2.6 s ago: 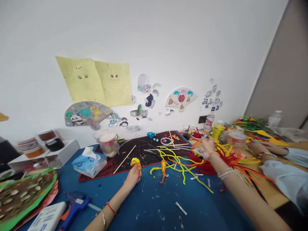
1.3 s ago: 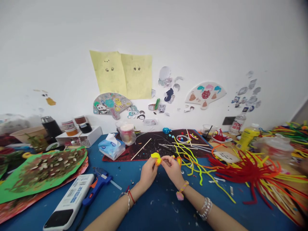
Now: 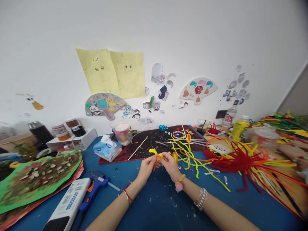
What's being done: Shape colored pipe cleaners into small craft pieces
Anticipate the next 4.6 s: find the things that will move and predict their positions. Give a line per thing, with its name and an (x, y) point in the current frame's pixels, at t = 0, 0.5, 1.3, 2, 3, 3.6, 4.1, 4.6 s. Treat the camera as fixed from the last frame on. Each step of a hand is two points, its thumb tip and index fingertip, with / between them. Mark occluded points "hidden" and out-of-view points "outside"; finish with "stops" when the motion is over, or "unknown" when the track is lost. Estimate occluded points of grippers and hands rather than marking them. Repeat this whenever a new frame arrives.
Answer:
yellow and orange hooked pipe cleaner piece: (154, 155) (156, 155) (157, 156) (159, 158) (151, 154) (157, 161) (157, 159) hidden
orange and yellow tapered pipe cleaner piece: (175, 157) (175, 157) (175, 157) (175, 157) (176, 166) (164, 164) (165, 160) (170, 158)
small orange and yellow pipe cleaner curl: (161, 156) (189, 137) (189, 127) (190, 130) stops
left hand: (157, 157)/(160, 158) (157, 159)/(159, 161) (157, 158)/(158, 162) (161, 161)/(162, 165) (152, 155)/(152, 159) (159, 165)/(160, 168) (157, 160)/(158, 164) unknown
right hand: (159, 156)/(158, 157) (186, 144)/(189, 142) (181, 129)/(180, 128) (160, 162)/(158, 164) (174, 157)/(175, 157) (169, 159)/(169, 160) (166, 161)/(168, 162) (170, 161)/(172, 158)

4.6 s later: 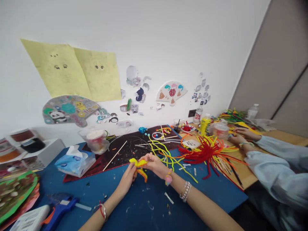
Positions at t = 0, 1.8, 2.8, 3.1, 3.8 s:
yellow and orange hooked pipe cleaner piece: hidden (126, 157) (121, 163) stops
orange and yellow tapered pipe cleaner piece: (142, 164) (147, 154) (143, 172) (144, 170) (142, 175)
right hand: (144, 165)/(147, 161) (152, 154)/(153, 150) (143, 166)/(143, 170) (144, 163)/(144, 169) (145, 166)/(145, 170)

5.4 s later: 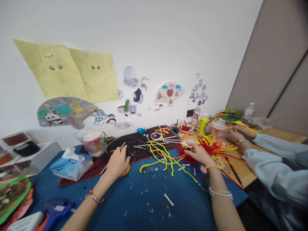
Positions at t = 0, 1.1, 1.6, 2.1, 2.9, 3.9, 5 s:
red pipe cleaner: (187, 149) (149, 145) (142, 148) (133, 150) (126, 182) (136, 154) (131, 157)
left hand: (129, 156)/(127, 146) (148, 149)/(151, 148) (123, 136)/(124, 138) (104, 133)/(103, 132) (134, 143)/(137, 144) (131, 140)/(132, 143) (125, 139)/(122, 139)
right hand: (186, 153)/(188, 151) (151, 150)/(148, 140) (160, 159)/(157, 152) (165, 162)/(163, 155) (135, 157)/(138, 142) (142, 165)/(138, 165) (140, 173)/(140, 177)

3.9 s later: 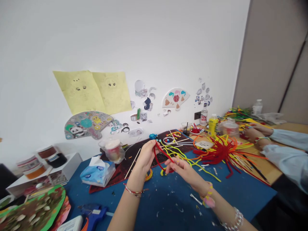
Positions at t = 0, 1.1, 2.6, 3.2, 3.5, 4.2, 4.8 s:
red pipe cleaner: (164, 154) (158, 158) (160, 160) (157, 162) (156, 162) (155, 164) (154, 159)
left hand: (157, 142)/(159, 144) (149, 142)/(149, 142) (145, 141)/(144, 145) (139, 142)/(140, 148) (140, 142)/(138, 148) (141, 143)/(139, 148) (138, 145)/(135, 150)
right hand: (170, 163)/(166, 164) (169, 171)/(169, 175) (169, 169)/(168, 170) (168, 171)/(169, 172) (167, 171)/(168, 172) (164, 170)/(161, 174) (165, 163)/(163, 171)

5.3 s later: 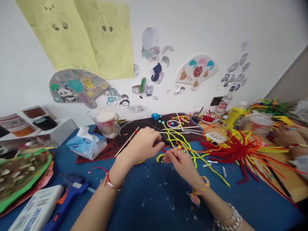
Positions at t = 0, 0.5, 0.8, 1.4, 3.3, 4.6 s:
red pipe cleaner: (163, 150) (155, 133) (167, 135) (172, 136) (167, 117) (149, 109)
black-handled scissors: (166, 139) (166, 138) (174, 139) (176, 141) (180, 141) hidden
left hand: (160, 143)/(156, 142) (155, 137)/(154, 137) (166, 140)/(165, 136) (168, 138)/(164, 135) (166, 121)/(167, 121) (147, 114)/(150, 115)
right hand: (168, 152)/(166, 157) (171, 143)/(169, 142) (182, 143)/(179, 142) (178, 142)/(175, 138) (191, 156)/(174, 153) unknown

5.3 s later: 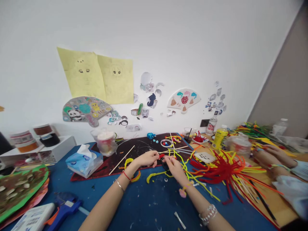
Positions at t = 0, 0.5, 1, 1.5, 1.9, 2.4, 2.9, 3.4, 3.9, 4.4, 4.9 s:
red pipe cleaner: (162, 156) (155, 170) (158, 172) (156, 177) (151, 186) (146, 190) (144, 190) (143, 182) (143, 179) (143, 177) (143, 179)
cut length of red pipe cleaner: hidden hidden (141, 179) (116, 185) stops
black-handled scissors: (166, 163) (161, 159) stops
left hand: (160, 157)/(159, 161) (153, 171)/(153, 177) (139, 182)/(140, 180) (146, 181)/(148, 180) (143, 178)/(144, 178) (142, 177)/(144, 176) (140, 175)/(143, 177) (138, 172)/(140, 174) (139, 170)/(140, 172) (140, 169)/(141, 170) (137, 171)/(138, 174)
right hand: (166, 158)/(163, 161) (157, 167)/(157, 175) (167, 160)/(165, 160) (165, 163)/(163, 163) (155, 172)/(153, 168) (149, 183)/(145, 179) (147, 183)/(145, 186) (149, 183)/(146, 190) (149, 182)/(148, 185) (149, 181)/(148, 184) (150, 185)/(149, 186)

